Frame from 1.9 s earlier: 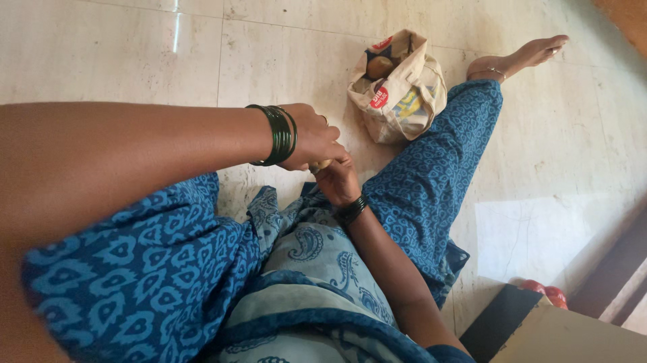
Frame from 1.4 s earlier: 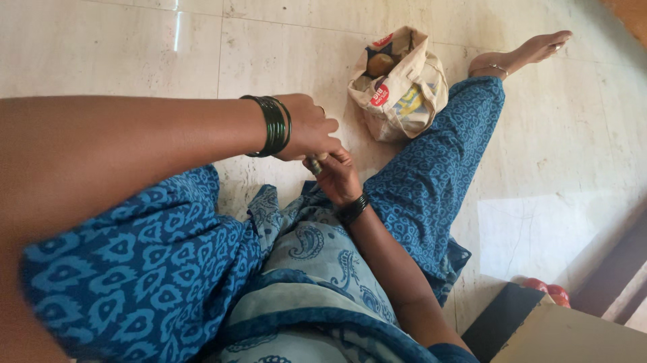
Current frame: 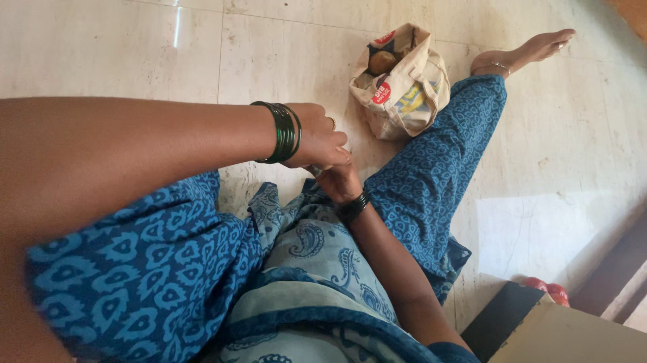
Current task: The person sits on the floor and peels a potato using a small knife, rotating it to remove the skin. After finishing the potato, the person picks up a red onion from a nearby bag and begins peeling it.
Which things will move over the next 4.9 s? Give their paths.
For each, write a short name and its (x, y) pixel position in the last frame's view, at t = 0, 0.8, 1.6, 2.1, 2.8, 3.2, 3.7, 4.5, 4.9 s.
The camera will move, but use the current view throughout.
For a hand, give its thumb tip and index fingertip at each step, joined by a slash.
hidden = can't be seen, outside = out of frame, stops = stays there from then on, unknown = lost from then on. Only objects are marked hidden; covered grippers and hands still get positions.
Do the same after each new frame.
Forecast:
yellow-brown potato: (323, 164) (326, 152) (329, 145) (317, 146) (315, 147) (333, 124) (320, 144) (328, 155) (331, 154)
small dark peeling knife: (314, 171) (319, 163) (318, 163) (312, 159) (313, 160) (314, 162) (315, 162) (315, 167) (317, 168)
left hand: (314, 160)/(336, 159) (305, 156)/(324, 141) (307, 152)/(329, 133) (302, 151)/(308, 133) (307, 145)/(316, 135) (313, 152)/(328, 140) (308, 154)/(324, 136) (310, 163)/(330, 149) (309, 158)/(338, 159)

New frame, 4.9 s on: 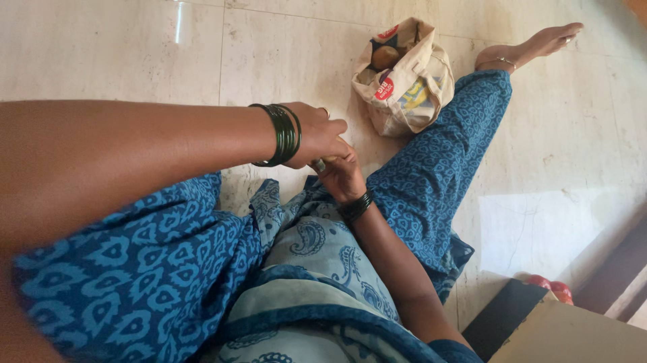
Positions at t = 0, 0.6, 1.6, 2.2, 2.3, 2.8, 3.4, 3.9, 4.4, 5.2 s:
yellow-brown potato: (333, 152) (337, 151) (322, 114) (329, 110) (331, 111) (304, 93) (296, 78) (303, 69) (359, 56) (340, 74)
small dark peeling knife: (318, 165) (315, 166) (321, 143) (332, 142) (337, 135) (307, 133) (300, 125) (302, 125) (369, 72) (340, 111)
left hand: (311, 155)/(340, 156) (316, 156)/(331, 142) (321, 132)/(314, 106) (330, 128)/(325, 97) (331, 130)/(328, 97) (312, 113)/(305, 80) (304, 100)/(297, 57) (308, 95)/(304, 44) (361, 82)/(360, 45) (351, 83)/(342, 69)
right hand: (329, 153)/(320, 138) (325, 155)/(324, 154) (327, 143)/(325, 119) (336, 138)/(336, 120) (341, 136)/(343, 117) (322, 134)/(321, 119) (307, 132)/(314, 108) (313, 117)/(318, 96) (374, 83)/(384, 56) (347, 118)/(355, 91)

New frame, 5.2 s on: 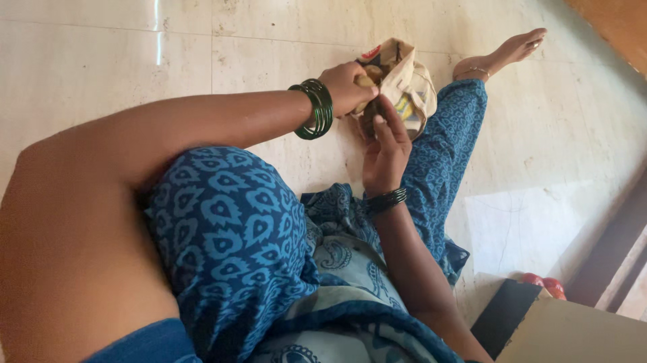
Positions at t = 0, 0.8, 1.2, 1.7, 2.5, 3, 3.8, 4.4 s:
yellow-brown potato: (364, 85) (323, 73) (382, 81) (311, 40) (328, 73) (326, 110) (313, 99) (316, 106)
small dark peeling knife: (370, 116) (337, 101) (383, 112) (330, 59) (342, 87) (335, 124) (326, 112) (326, 123)
left hand: (376, 92)/(364, 80) (338, 68)/(323, 65) (390, 84)/(379, 76) (321, 38)/(307, 27) (335, 82)/(323, 58) (332, 115)/(320, 100) (317, 97)/(310, 86) (326, 113)/(315, 100)
right hand: (378, 121)/(382, 98) (350, 98)/(339, 78) (393, 108)/(389, 88) (345, 54)/(332, 39) (357, 79)/(346, 68) (345, 117)/(335, 104) (336, 122)/(332, 110) (334, 123)/(332, 107)

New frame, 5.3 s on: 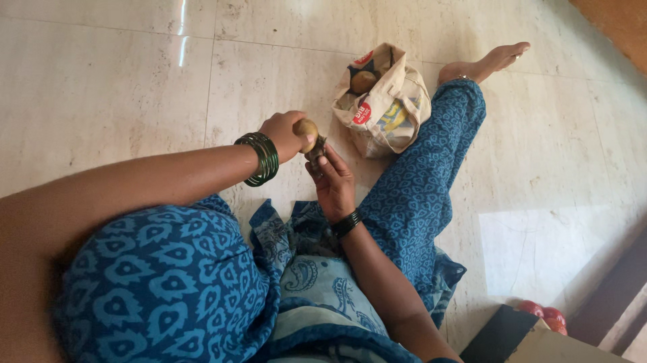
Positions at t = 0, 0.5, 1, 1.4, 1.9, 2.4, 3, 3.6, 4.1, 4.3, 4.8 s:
yellow-brown potato: (305, 133) (303, 129) (299, 130) (303, 142) (304, 142) (306, 148) (306, 151) (302, 140) (303, 143) (300, 138) (300, 151)
left hand: (314, 140)/(306, 117) (320, 146)/(307, 118) (312, 145)/(299, 117) (313, 154)/(304, 133) (309, 149)/(306, 128) (314, 162)/(302, 140) (314, 163)/(305, 143) (314, 152)/(303, 137) (314, 152)/(304, 137) (312, 151)/(300, 137) (313, 158)/(299, 143)
right hand: (324, 161)/(323, 144) (319, 162)/(317, 146) (314, 165)/(311, 149) (318, 163)/(317, 147) (318, 163)/(317, 147) (318, 163)/(316, 148) (320, 163)/(318, 148) (317, 164)/(315, 149) stops

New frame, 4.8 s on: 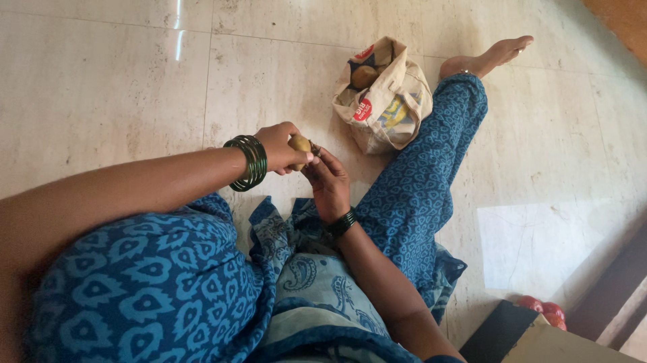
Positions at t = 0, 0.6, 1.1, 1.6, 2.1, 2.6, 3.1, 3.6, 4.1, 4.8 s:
yellow-brown potato: (299, 148) (301, 146) (299, 141) (296, 131) (300, 136) (301, 140) (302, 134) (306, 155) (304, 157) (299, 144)
left hand: (312, 156)/(298, 140) (313, 159)/(297, 139) (313, 156)/(294, 133) (311, 144)/(296, 119) (313, 149)/(298, 128) (313, 153)/(298, 132) (312, 148)/(300, 126) (317, 162)/(304, 144) (313, 166)/(303, 147) (309, 152)/(303, 131)

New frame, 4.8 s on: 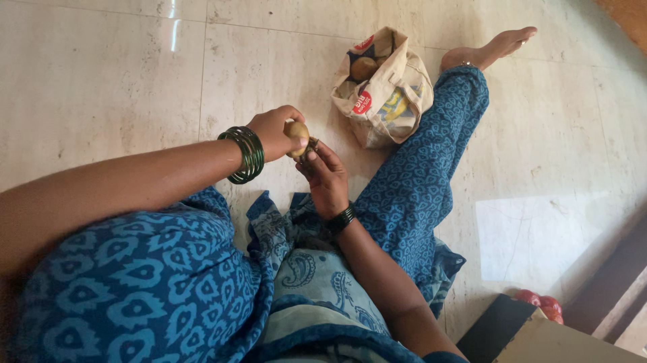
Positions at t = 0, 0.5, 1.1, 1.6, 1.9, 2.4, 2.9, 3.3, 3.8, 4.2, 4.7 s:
yellow-brown potato: (297, 136) (296, 133) (297, 143) (297, 141) (294, 129) (295, 128) (293, 136) (299, 151) (295, 146) (291, 134) (294, 144)
left hand: (307, 144)/(302, 123) (313, 149)/(299, 122) (314, 154)/(298, 137) (307, 150)/(299, 132) (304, 140)/(296, 118) (302, 142)/(294, 114) (307, 144)/(292, 129) (309, 156)/(297, 143) (306, 152)/(295, 137) (298, 142)/(292, 126) (301, 155)/(299, 134)

